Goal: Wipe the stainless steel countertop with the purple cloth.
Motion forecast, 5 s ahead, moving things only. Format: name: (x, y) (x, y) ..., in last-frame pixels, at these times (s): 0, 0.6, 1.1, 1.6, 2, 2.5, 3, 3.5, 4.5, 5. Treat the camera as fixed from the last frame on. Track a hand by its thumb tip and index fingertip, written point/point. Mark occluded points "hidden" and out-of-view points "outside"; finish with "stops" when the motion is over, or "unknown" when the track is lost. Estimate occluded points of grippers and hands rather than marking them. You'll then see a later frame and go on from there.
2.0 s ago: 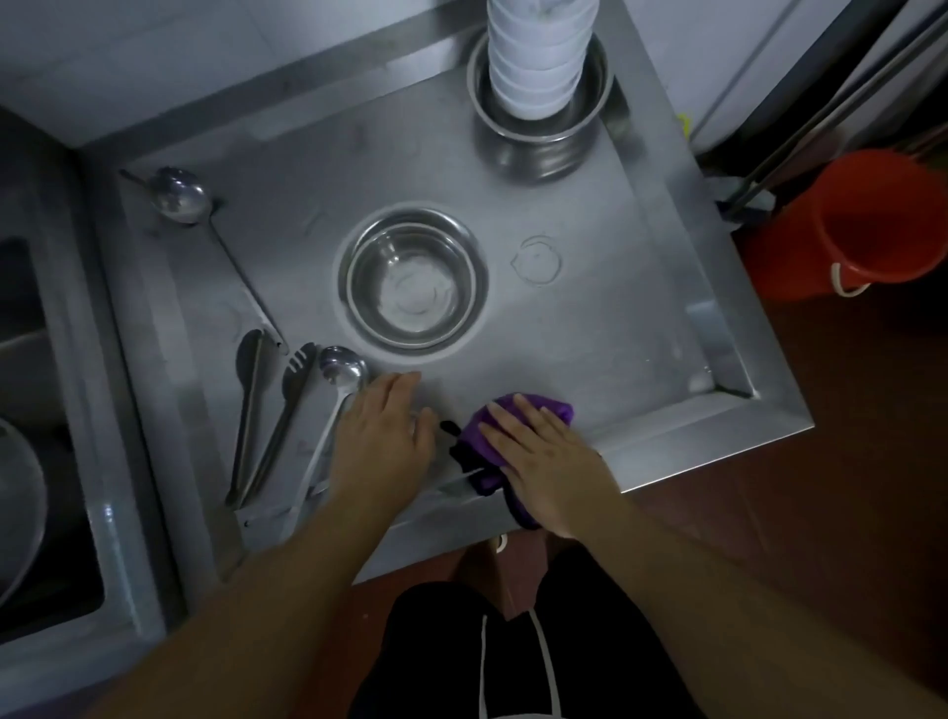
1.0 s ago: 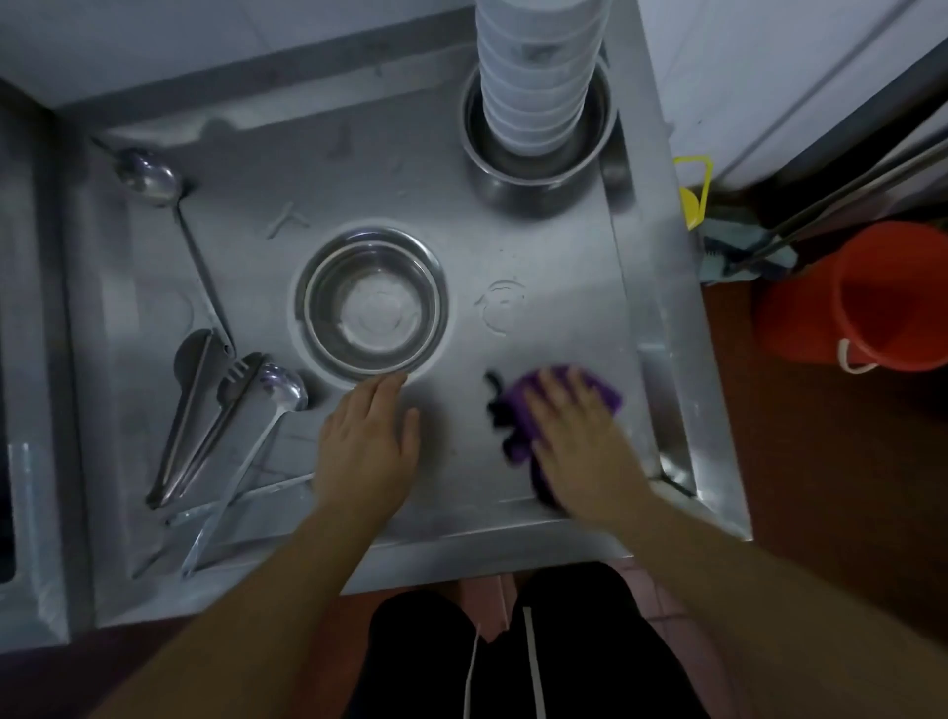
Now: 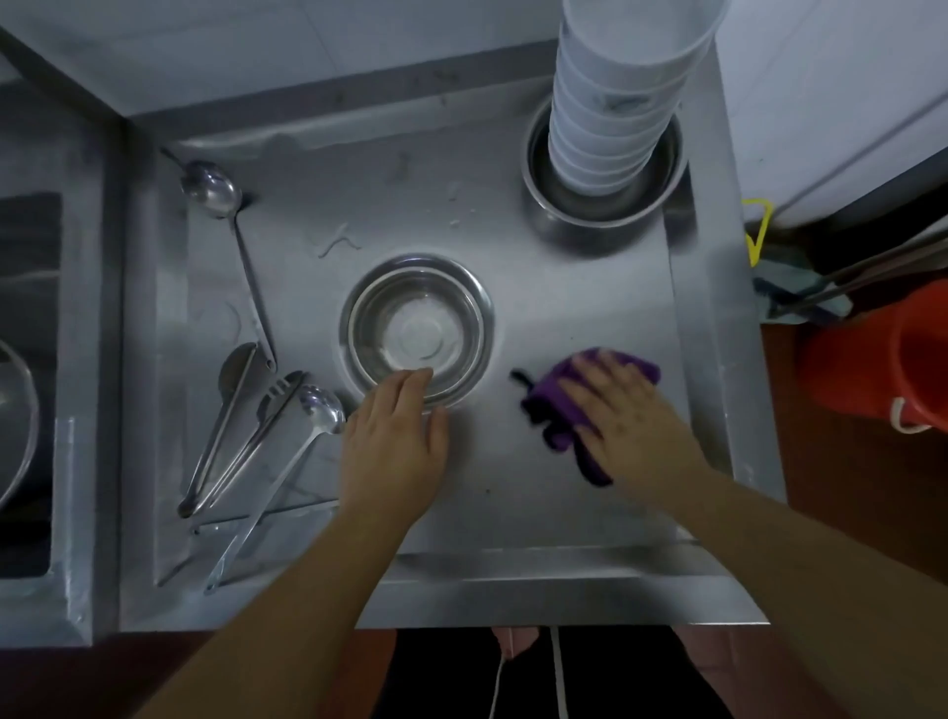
purple cloth: (581, 400) (493, 263) (397, 228) (343, 179) (405, 166) (467, 260) (517, 490) (620, 373) (618, 374) (607, 218)
steel basin with stack of white bowls: (607, 141) (607, 141) (607, 141) (607, 141) (607, 141) (607, 141) (607, 141) (605, 145) (467, 162) (440, 169)
left hand: (437, 412)/(422, 374) (392, 353)/(388, 320) (325, 276)/(320, 251) (268, 270)/(268, 250) (242, 272)/(244, 252) (269, 310)/(271, 284) (409, 315)/(412, 292) (549, 199)/(548, 205) (410, 213)/(414, 210) (389, 219)/(394, 217)
right hand: (580, 418)/(566, 373) (484, 280)/(489, 238) (401, 246)/(390, 211) (327, 194)/(339, 151) (392, 182)/(407, 145) (456, 279)/(468, 242) (519, 531)/(497, 469) (605, 395)/(618, 337) (596, 394)/(613, 343) (587, 234)/(602, 192)

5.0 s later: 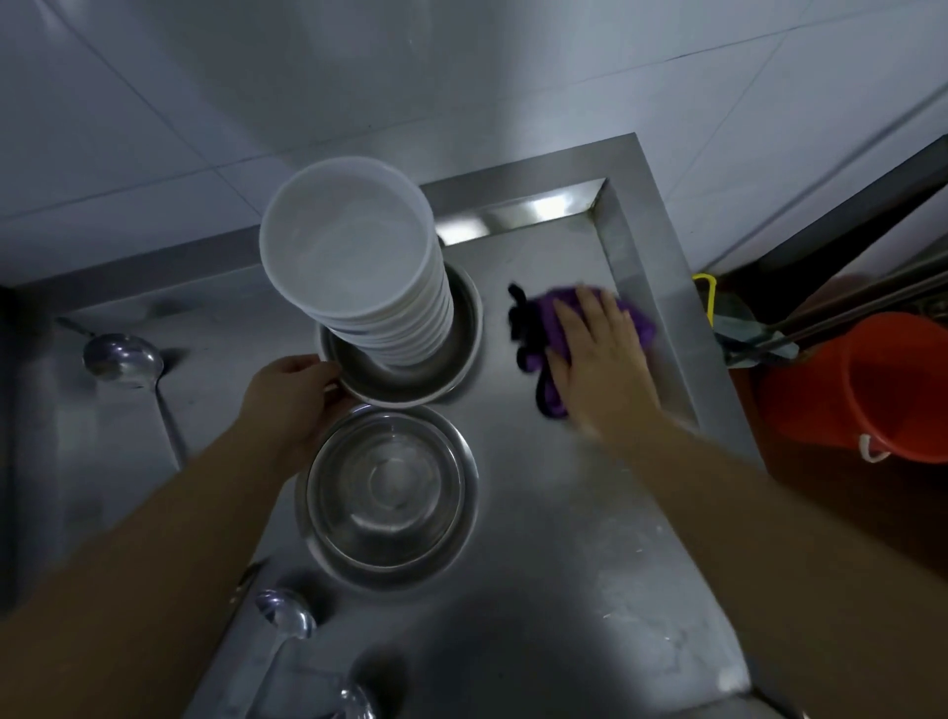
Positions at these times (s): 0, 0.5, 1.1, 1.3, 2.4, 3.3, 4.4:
purple cloth: (575, 338) (534, 369) (574, 353) (599, 464) (641, 492) (411, 284) (485, 694)
steel basin with stack of white bowls: (391, 314) (390, 315) (406, 304) (437, 289) (558, 252) stops
left hand: (340, 374)/(346, 370) (345, 381)/(347, 368) (368, 375)/(360, 346) (402, 361)/(391, 334) (457, 410)/(465, 389) (214, 515)/(214, 469) outside/(184, 674)
right hand: (556, 356)/(564, 311) (524, 400)/(509, 354) (561, 373)/(560, 327) (587, 491)/(582, 437) (631, 520)/(635, 457) (389, 305)/(406, 254) outside/(480, 680)

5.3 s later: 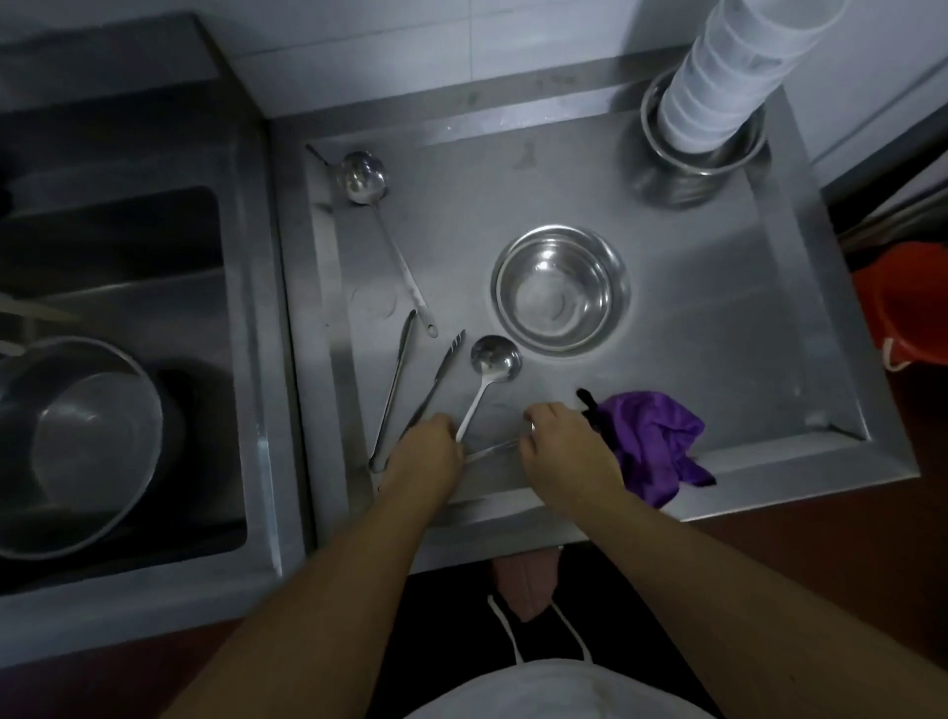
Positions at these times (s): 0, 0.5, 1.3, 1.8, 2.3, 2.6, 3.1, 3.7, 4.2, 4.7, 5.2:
steel ladle: (390, 237) (390, 237) (390, 237) (390, 237) (390, 237) (390, 237) (395, 238) (449, 331) (498, 453) stops
steel ladle: (471, 412) (461, 439) (496, 447) (504, 450) (487, 462) (487, 462) (487, 462) (487, 462) (487, 462) (501, 452) (500, 452)
left hand: (454, 440)/(452, 439) (450, 461)/(459, 456) (462, 463)/(474, 463) (457, 455)/(469, 450) (399, 315)/(396, 311) (401, 274)/(394, 277) (403, 271)/(409, 275) (437, 340)/(440, 347) (456, 467)/(455, 475) (461, 467)/(461, 463) (461, 470)/(452, 446)
right hand: (530, 434)/(531, 425) (587, 485)/(586, 490) (639, 505)/(630, 515) (602, 473)/(599, 487) (520, 393)/(522, 402) (495, 329)/(501, 331) (511, 326)/(511, 331) (578, 335)/(573, 338) (658, 403)/(646, 403) (645, 430)/(637, 432) (523, 472)/(513, 486)

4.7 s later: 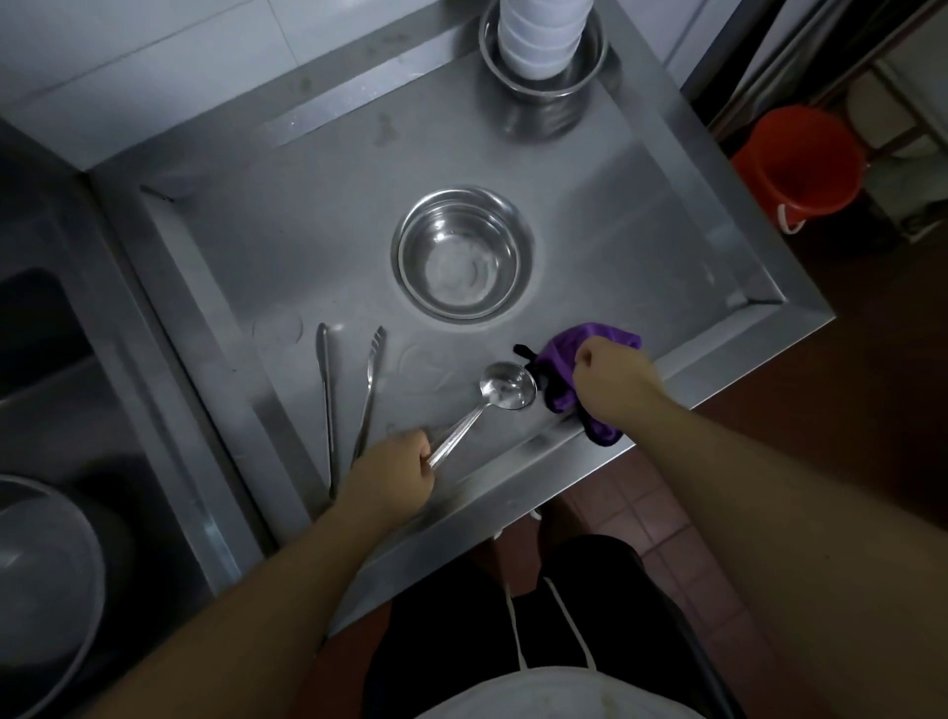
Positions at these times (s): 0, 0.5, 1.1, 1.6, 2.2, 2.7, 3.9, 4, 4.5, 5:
steel ladle: (459, 431) (458, 432) (466, 434) (491, 390) (611, 309) (642, 261) (643, 248) stops
steel ladle: (459, 434) (458, 435) (466, 435) (492, 391) (607, 311) (638, 263) (642, 249) stops
steel ladle: (456, 430) (457, 426) (463, 433) (488, 388) (605, 311) (636, 262) (640, 250) stops
steel tongs: (347, 408) (347, 408) (347, 408) (347, 408) (347, 408) (347, 408) (347, 408) (347, 408) (349, 385) (350, 398)
left hand: (424, 463)/(423, 459) (426, 466)/(410, 446) (428, 476)/(430, 469) (476, 443)/(470, 441) (611, 331)/(608, 336) (658, 283)/(655, 285) (630, 301)/(615, 295) (595, 320)/(575, 312) (382, 427)/(346, 415) (357, 440)/(326, 429)
right hand: (586, 363)/(580, 368) (487, 446)/(483, 463) (454, 450)/(446, 455) (488, 403)/(479, 406) (616, 308)/(602, 320) (650, 263)/(643, 266) (657, 260)/(648, 254) (636, 269)/(623, 260) (485, 375)/(485, 362) (451, 401)/(458, 389)

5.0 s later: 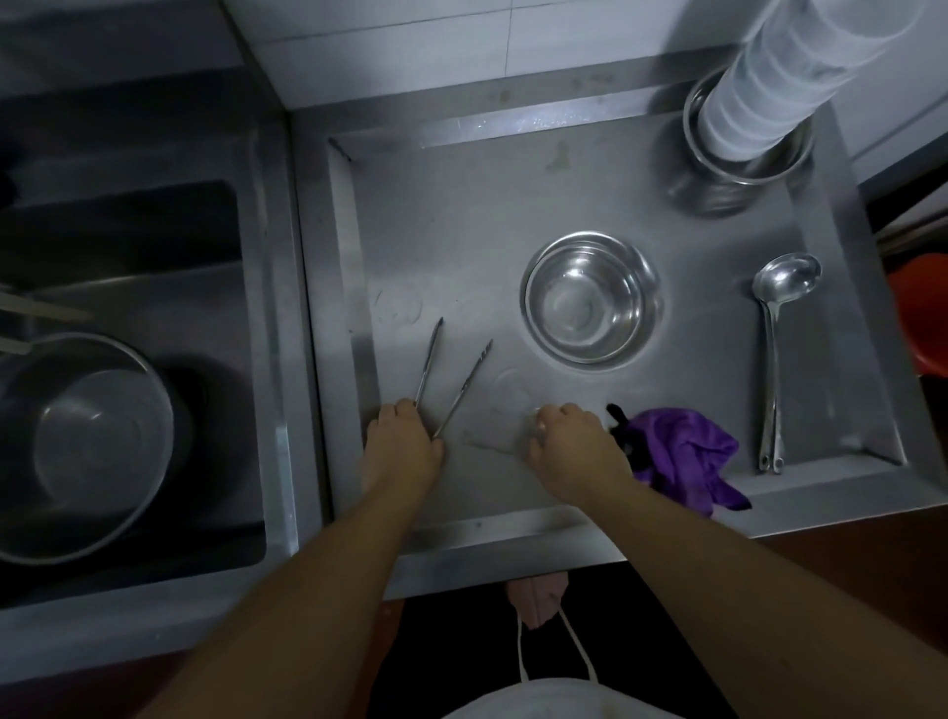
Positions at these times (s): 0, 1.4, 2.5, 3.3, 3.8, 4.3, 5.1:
purple cloth: (681, 457) (681, 457) (681, 457) (661, 451) (504, 484) (451, 429) (395, 254)
steel tongs: (438, 393) (753, 369) (739, 350) (710, 358) stops
left hand: (436, 436)/(411, 415) (735, 391)/(728, 362) (698, 385)/(717, 342) (466, 432)/(459, 406) (385, 398)/(382, 376) (320, 426)/(319, 401) (334, 386)/(321, 360)
right hand: (538, 436)/(545, 425) (855, 446)/(843, 437) (767, 439)/(759, 432) (629, 445)/(626, 401) (487, 498)/(460, 473) (420, 442)/(404, 408) (367, 261)/(355, 225)

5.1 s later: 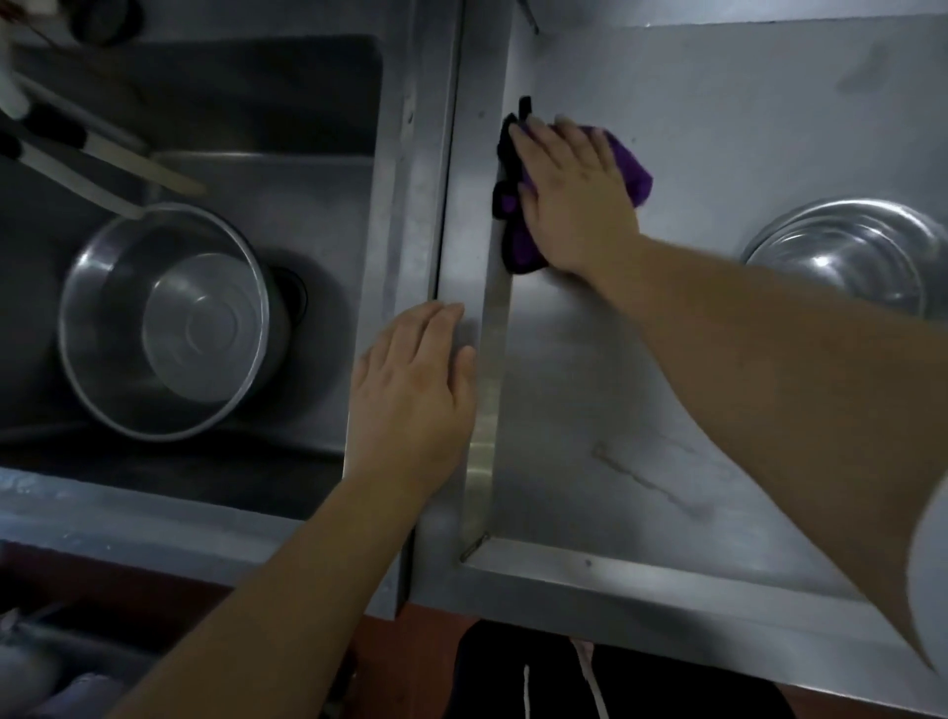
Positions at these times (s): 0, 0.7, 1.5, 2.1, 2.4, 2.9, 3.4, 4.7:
purple cloth: (566, 181) (654, 344) (943, 71) (721, 115) (789, 80) (566, 297) (684, 183) outside
left hand: (461, 350)/(448, 309) (542, 301)/(526, 263) (614, 241)/(588, 210) (611, 195)/(595, 166) (533, 186)/(515, 157) (481, 189)/(465, 162) (501, 264)/(485, 227) outside
right hand: (529, 182)/(524, 129) (632, 359)/(607, 320) (940, 26)/outside (694, 118)/(689, 67) (760, 48)/outside (542, 316)/(520, 268) (637, 184)/(649, 134) outside

